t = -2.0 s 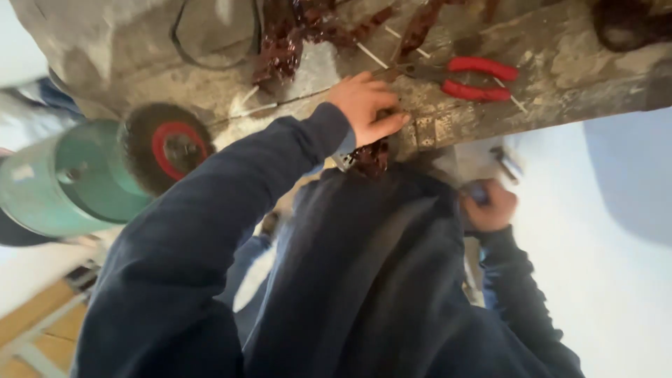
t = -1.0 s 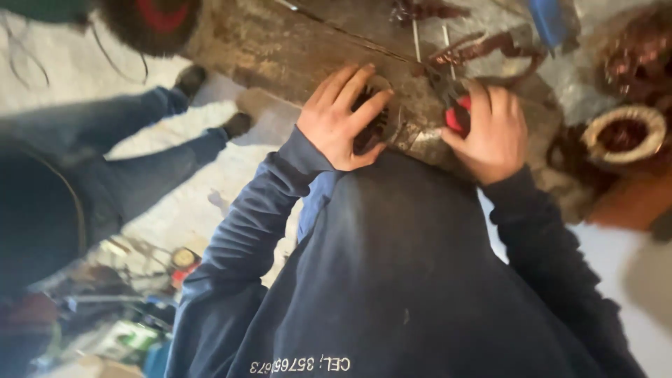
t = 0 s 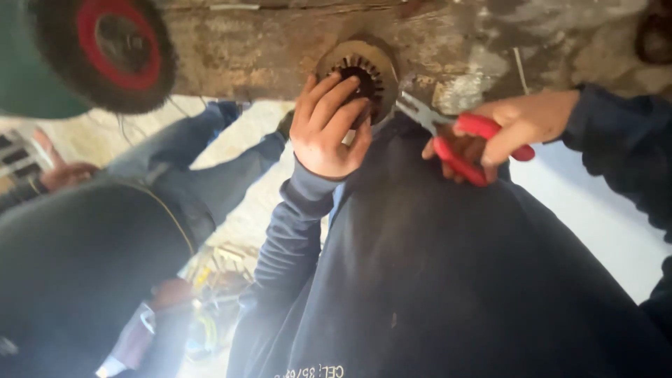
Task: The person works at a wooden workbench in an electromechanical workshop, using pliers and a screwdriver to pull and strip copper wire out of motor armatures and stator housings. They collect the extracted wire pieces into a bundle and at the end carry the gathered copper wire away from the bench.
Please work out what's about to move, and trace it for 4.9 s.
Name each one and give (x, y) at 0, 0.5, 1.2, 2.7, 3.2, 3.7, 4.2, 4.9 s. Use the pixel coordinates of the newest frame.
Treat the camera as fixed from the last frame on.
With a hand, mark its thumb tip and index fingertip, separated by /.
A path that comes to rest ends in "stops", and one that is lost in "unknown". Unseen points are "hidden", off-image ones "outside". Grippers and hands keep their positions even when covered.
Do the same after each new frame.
red-handled pliers: (454, 131) (421, 117) (432, 119) (448, 99) (449, 96) (484, 61) (519, 11) (499, 61)
slotted steel stator core: (357, 82) (358, 58) (362, 74) (359, 12) (357, 53) (349, 86) (349, 86) (328, 109)
copper wire bundle: (370, 102) (370, 102) (364, 101) (371, 93) (380, 76) (350, 84) (398, 108) (394, 57)
left hand: (364, 116)/(362, 99) (377, 120)/(347, 63) (382, 112)/(338, 37) (385, 96)/(366, 101) (390, 100)/(373, 101) (365, 92)/(362, 95) (400, 142)/(381, 120) (400, 73)/(388, 16)
right hand: (487, 162)/(425, 153) (462, 145)/(406, 152) (455, 159)/(432, 150) (474, 113)/(432, 131) (463, 119)/(456, 94) (488, 119)/(458, 71) (506, 76)/(476, 32) (479, 100)/(492, 16)

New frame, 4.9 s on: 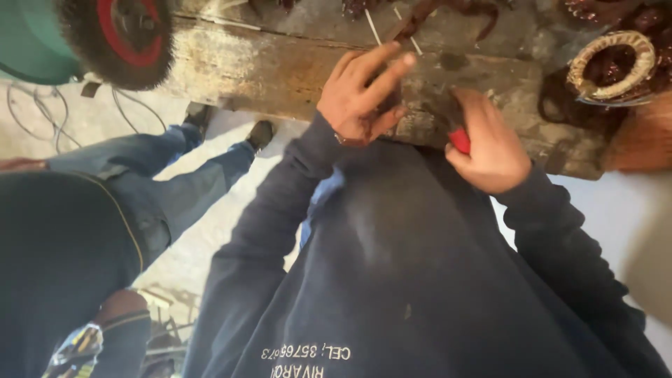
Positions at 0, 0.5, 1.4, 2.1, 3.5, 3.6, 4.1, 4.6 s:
red-handled pliers: (454, 128) (420, 128) (407, 124) (445, 151) (436, 127) (440, 128) (428, 126) (424, 128)
slotted steel stator core: (376, 105) (374, 109) (369, 101) (379, 120) (405, 94) (403, 92) (394, 90) (386, 94)
copper wire bundle: (365, 126) (370, 107) (373, 102) (423, 101) (440, 71) (436, 71) (420, 68) (411, 69)
left hand: (401, 112)/(408, 64) (396, 117)/(404, 86) (399, 105)/(400, 69) (388, 149)/(391, 94) (439, 82)/(450, 62) (435, 83)/(447, 63) (418, 70)/(431, 53) (413, 68)/(425, 54)
right hand: (448, 147)/(457, 91) (425, 139)/(438, 94) (426, 139)/(435, 117) (459, 173)/(455, 154) (464, 145)/(464, 121) (463, 153)/(447, 134) (454, 124)/(469, 81) (448, 155)/(427, 126)

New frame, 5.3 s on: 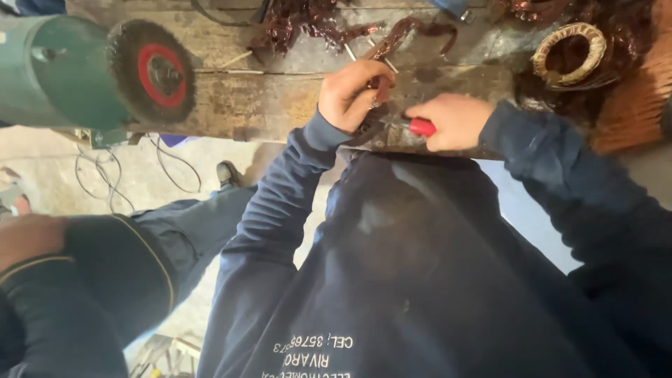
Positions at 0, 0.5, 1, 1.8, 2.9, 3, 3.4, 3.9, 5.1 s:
red-handled pliers: (414, 125) (397, 132) (443, 105) (457, 104) stops
blue-handled screwdriver: (449, 5) (449, 5) (449, 5) outside (432, 151) (422, 159) (410, 173) (394, 181) (400, 189)
slotted steel stator core: (366, 120) (353, 111) (353, 111) (375, 133) (354, 135) (349, 136) (351, 134) (347, 138) (359, 134)
copper wire bundle: (378, 86) (315, 66) hidden hidden hidden hidden hidden hidden hidden
copper wire bundle: hidden hidden hidden (378, 132) (378, 132) (378, 132) (378, 132) (378, 132) (350, 161)
left hand: (376, 91)/(390, 76) (320, 58)/(328, 37) unknown
right hand: (429, 144)/(411, 120) (409, 142)/(404, 107) (439, 127)/(442, 94) outside (472, 174)/(450, 145) (458, 184)/(438, 154) (432, 194)/(419, 167) (400, 198)/(395, 177) (394, 201)/(406, 197)

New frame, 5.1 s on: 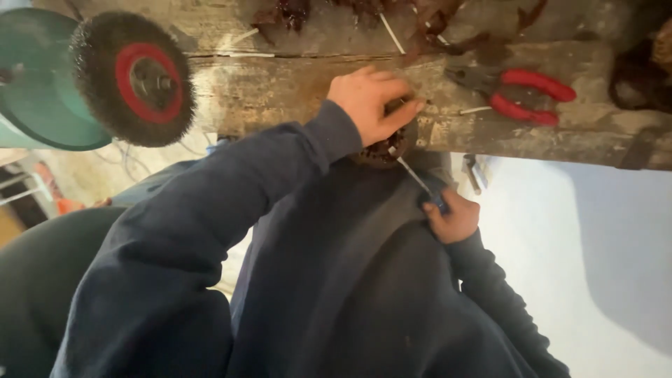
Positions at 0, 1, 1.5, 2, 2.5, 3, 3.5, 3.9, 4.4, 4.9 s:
blue-handled screwdriver: (430, 193) (428, 181) (425, 173) (416, 196) (407, 171) (554, 100) (499, 46) stops
slotted steel stator core: (384, 134) (391, 124) (392, 140) (388, 133) (393, 136) (394, 131) (361, 167) (374, 175) (380, 166) (386, 174)
copper wire bundle: (380, 150) (376, 144) (365, 169) (360, 163) (362, 174) (397, 149) (386, 164) (394, 177) (396, 178) (399, 180)
left hand: (418, 105)/(404, 98) (418, 92)/(405, 89) (418, 109)/(413, 100) (413, 102)/(407, 99) (416, 115)/(410, 109) (416, 97)/(399, 97) (378, 206)/(333, 133) (401, 205)/(347, 136) (401, 186)/(370, 123) (409, 185)/(371, 114)
right hand: (425, 201)/(440, 197) (419, 191)/(435, 191) (416, 182)/(428, 156) (405, 205)/(421, 200) (393, 177)/(405, 154) (550, 132)/(575, 106) (366, 182)/(395, 163) (377, 171)/(399, 155) (377, 165)/(400, 165) (417, 189)/(430, 166)

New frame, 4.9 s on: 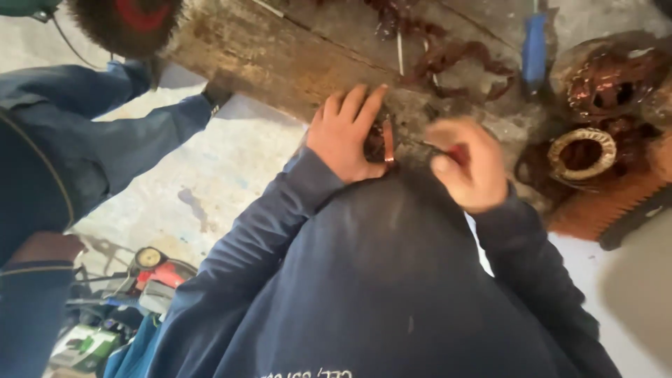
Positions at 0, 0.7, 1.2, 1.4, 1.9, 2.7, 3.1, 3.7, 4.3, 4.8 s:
red-handled pliers: (452, 153) (452, 153) (456, 139) (458, 133) (504, 180) (423, 144) (419, 145) (416, 149) (412, 166) (422, 177)
slotted steel stator core: (373, 142) (366, 134) (377, 136) (376, 129) (371, 124) (359, 136) (358, 136) (360, 137) (366, 131) (377, 137)
copper wire bundle: (386, 142) (386, 142) (386, 142) (386, 142) (386, 142) (382, 98) (368, 132) (368, 136) (404, 121) (433, 118)
left hand: (386, 158)/(383, 80) (372, 133)/(379, 86) (384, 160)/(381, 78) (379, 172)/(382, 91) (368, 164)/(397, 93) (394, 125)/(407, 114) (380, 163)/(405, 129) (377, 168)/(406, 135) (370, 157)/(396, 101) (364, 170)/(400, 121)
right hand: (423, 156)/(432, 141) (353, 172)/(375, 172) (427, 150)/(443, 103) (446, 151)/(488, 113) (464, 205)/(464, 183) (424, 163)/(437, 124) (422, 158)/(435, 129) (420, 160)/(434, 141) (418, 186)/(432, 171) (420, 191)/(415, 168)

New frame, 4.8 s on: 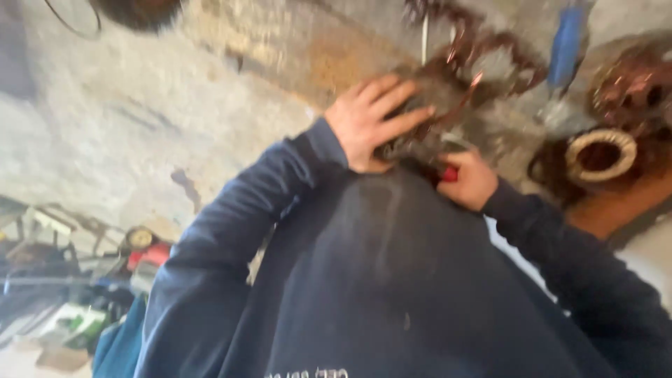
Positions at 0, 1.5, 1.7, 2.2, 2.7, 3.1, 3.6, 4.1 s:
red-handled pliers: (441, 170) (438, 154) (444, 151) (438, 147) (440, 149) (449, 149) (430, 148) (492, 160)
slotted steel stator core: (399, 128) (399, 114) (405, 114) (404, 113) (409, 111) (408, 111) (401, 98) (401, 98)
copper wire bundle: (454, 110) (441, 89) (441, 93) (445, 87) (443, 83) (437, 81) (407, 32) outside
left hand: (385, 162)/(425, 111) (454, 114)/(451, 98) (457, 110)/(452, 98) (459, 100)/(451, 95) (452, 83)/(443, 85) (449, 69)/(441, 77) (413, 26)/(419, 52) outside
right hand: (440, 184)/(434, 161) (440, 176)/(443, 158) (450, 155)/(470, 118) (439, 179)/(427, 160) (443, 169)/(442, 145) (458, 147)/(474, 106) (429, 167)/(430, 137) (460, 184)/(469, 159)

